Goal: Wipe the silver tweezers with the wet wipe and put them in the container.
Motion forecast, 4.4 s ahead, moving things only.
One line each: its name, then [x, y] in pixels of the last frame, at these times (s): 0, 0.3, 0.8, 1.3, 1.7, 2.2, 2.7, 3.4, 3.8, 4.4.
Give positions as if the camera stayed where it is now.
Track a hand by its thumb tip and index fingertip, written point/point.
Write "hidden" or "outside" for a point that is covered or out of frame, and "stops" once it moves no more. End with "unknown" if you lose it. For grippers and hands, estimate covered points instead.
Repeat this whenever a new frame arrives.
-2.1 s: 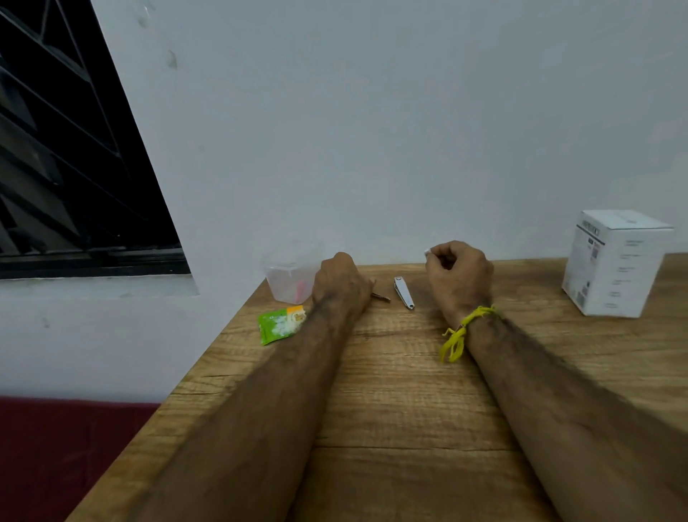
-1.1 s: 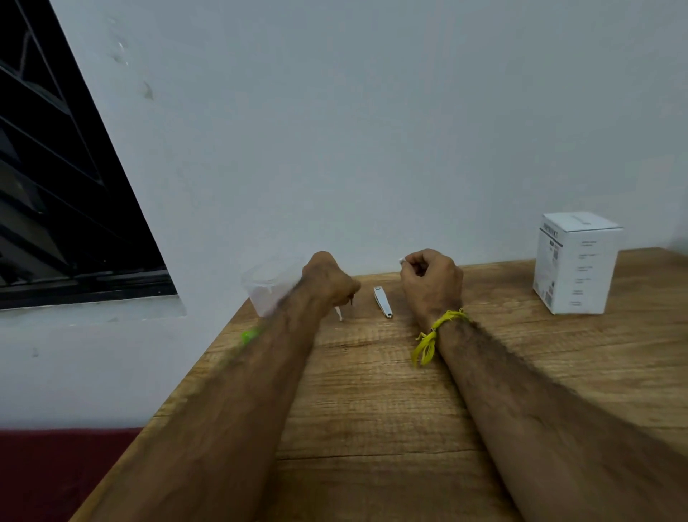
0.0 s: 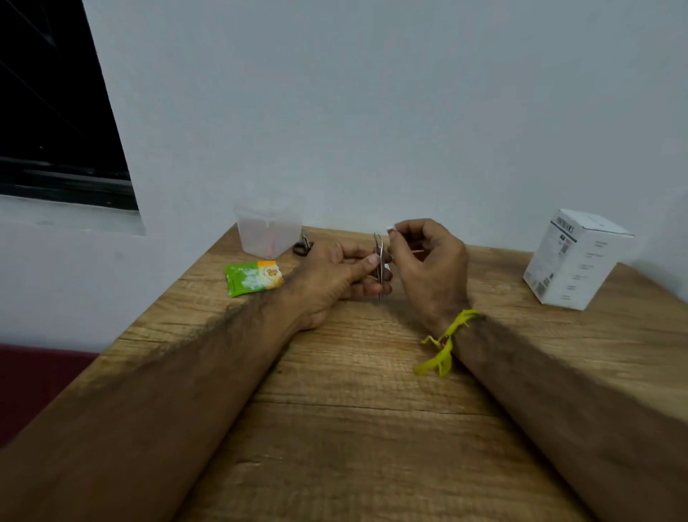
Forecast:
small white wet wipe: [391, 229] [383, 231] [381, 236] [385, 238] [381, 243] [379, 243] [373, 254] [372, 256] [371, 257] [372, 264]
right hand: [397, 233]/[397, 233] [390, 236]/[390, 235] [387, 239]/[386, 239] [390, 243]/[387, 243] [387, 249]/[385, 246] [386, 250]/[383, 248] [383, 256]/[379, 253] [381, 258]/[376, 255] [380, 260]/[374, 256] [385, 264]/[377, 261]

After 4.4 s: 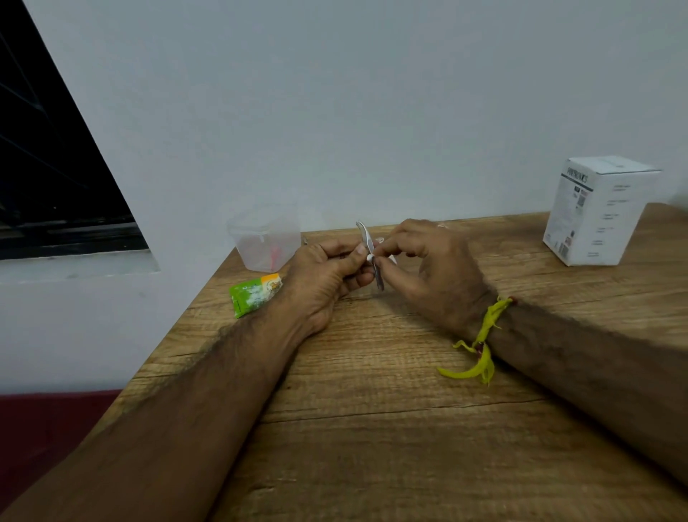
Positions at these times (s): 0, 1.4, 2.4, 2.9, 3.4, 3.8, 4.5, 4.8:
silver tweezers: [372, 256] [368, 249] [370, 252] [383, 261] [387, 269] [390, 267] [389, 260] [391, 267]
small white wet wipe: [370, 257] [373, 276] [374, 274] [384, 249] [401, 226] [396, 236] [406, 225] [393, 235]
left hand: [367, 253]/[375, 247] [364, 249]/[371, 246] [365, 250]/[373, 247] [378, 255]/[386, 252] [384, 262]/[394, 251] [395, 259]/[400, 245] [394, 258]/[392, 251] [389, 254]/[397, 250]
right hand: [383, 255]/[374, 254] [381, 274]/[377, 275] [383, 274]/[376, 271] [397, 247]/[394, 247] [405, 230]/[404, 231] [399, 238]/[399, 239] [406, 228]/[408, 233] [400, 238]/[400, 237]

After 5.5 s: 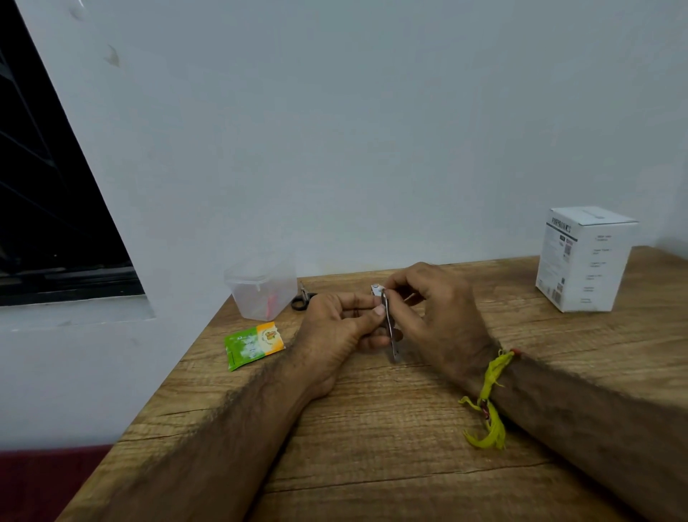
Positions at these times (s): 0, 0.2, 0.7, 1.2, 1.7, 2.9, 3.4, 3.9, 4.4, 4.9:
small white wet wipe: [382, 290] [384, 284] [386, 292] [384, 293] [383, 288] [384, 289] [383, 291] [381, 301] [379, 307] [382, 320]
right hand: [390, 291]/[389, 290] [393, 289]/[390, 287] [391, 292]/[390, 293] [388, 298]/[387, 299] [391, 290]/[390, 289] [392, 288]/[391, 288] [389, 298]/[389, 297] [391, 303]/[390, 301] [389, 310]/[385, 305] [393, 317]/[388, 314]

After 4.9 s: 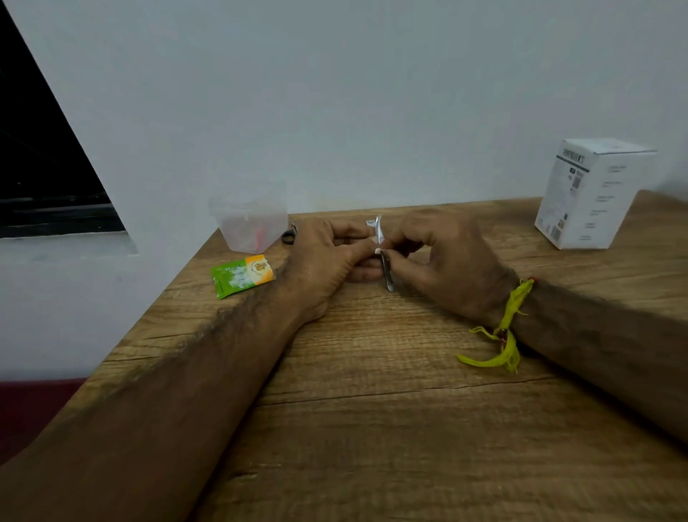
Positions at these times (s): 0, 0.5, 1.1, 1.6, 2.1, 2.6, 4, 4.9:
silver tweezers: [383, 255] [383, 253] [381, 252] [377, 251] [376, 254] [375, 252] [385, 259] [392, 240]
small white wet wipe: [378, 251] [379, 254] [378, 270] [377, 281] [378, 288] [378, 281] [387, 230] [405, 217]
right hand: [389, 248]/[384, 245] [388, 254]/[381, 252] [387, 270]/[381, 266] [385, 277]/[382, 279] [388, 286]/[380, 288] [384, 283]/[378, 283] [395, 227]/[391, 230] [401, 219]/[397, 222]

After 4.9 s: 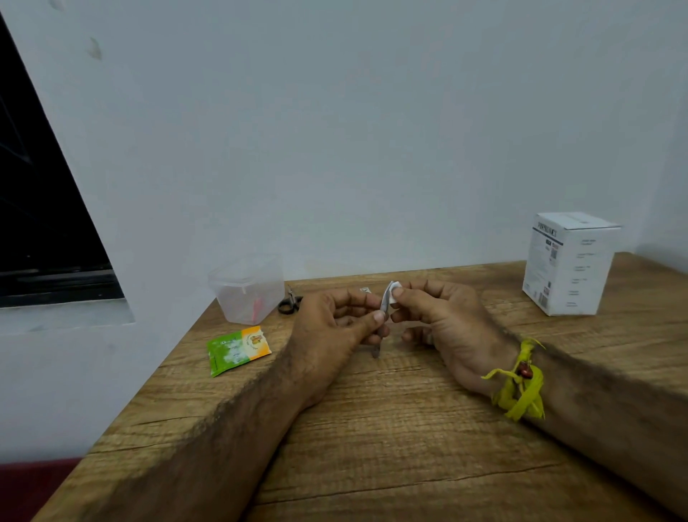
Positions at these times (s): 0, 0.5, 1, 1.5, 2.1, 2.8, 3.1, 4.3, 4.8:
silver tweezers: [384, 312] [381, 314] [384, 321] [385, 322] [381, 320] [379, 334] [376, 332] [368, 328] [371, 327]
small white wet wipe: [394, 290] [389, 294] [390, 293] [388, 297] [386, 304] [382, 325] [376, 324] [376, 341] [376, 323]
left hand: [381, 319]/[379, 307] [380, 318]/[374, 310] [379, 323]/[378, 313] [381, 324]/[380, 315] [377, 325]/[377, 311] [369, 301]/[367, 300] [364, 297]/[363, 299] [356, 295]/[358, 294] [363, 293]/[361, 293]
right hand: [391, 292]/[387, 295] [385, 295]/[380, 301] [386, 293]/[385, 302] [388, 298]/[381, 303] [387, 303]/[378, 306] [380, 319]/[376, 329] [376, 322]/[370, 329] [376, 336]/[377, 348] [372, 324]/[371, 335]

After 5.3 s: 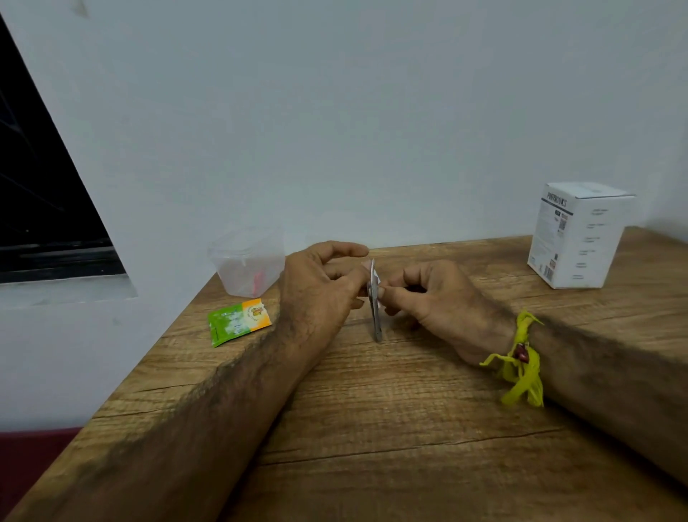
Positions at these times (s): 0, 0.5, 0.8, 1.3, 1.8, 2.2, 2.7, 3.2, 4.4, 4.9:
silver tweezers: [374, 301] [386, 275] [379, 272] [374, 268] [385, 270] [385, 279] [385, 279] [382, 273] [378, 275] [375, 277]
small white wet wipe: [377, 288] [384, 284] [394, 273] [412, 254] [393, 267] [394, 259] [396, 258] [387, 273] [392, 259] [378, 279]
left hand: [369, 265]/[366, 256] [383, 269]/[392, 259] [374, 277]/[391, 253] [372, 278]/[377, 267] [383, 287]/[383, 280] [385, 292]/[385, 284] [386, 291]/[387, 280] [382, 290]/[381, 278] [381, 282]/[380, 275] [373, 285]/[373, 279]
right hand: [373, 288]/[376, 299] [385, 280]/[386, 295] [395, 272]/[392, 286] [406, 251]/[406, 261] [390, 265]/[384, 269] [396, 259]/[391, 259] [399, 258]/[391, 260] [389, 269]/[380, 273] [392, 261]/[394, 266] [385, 284]/[382, 285]

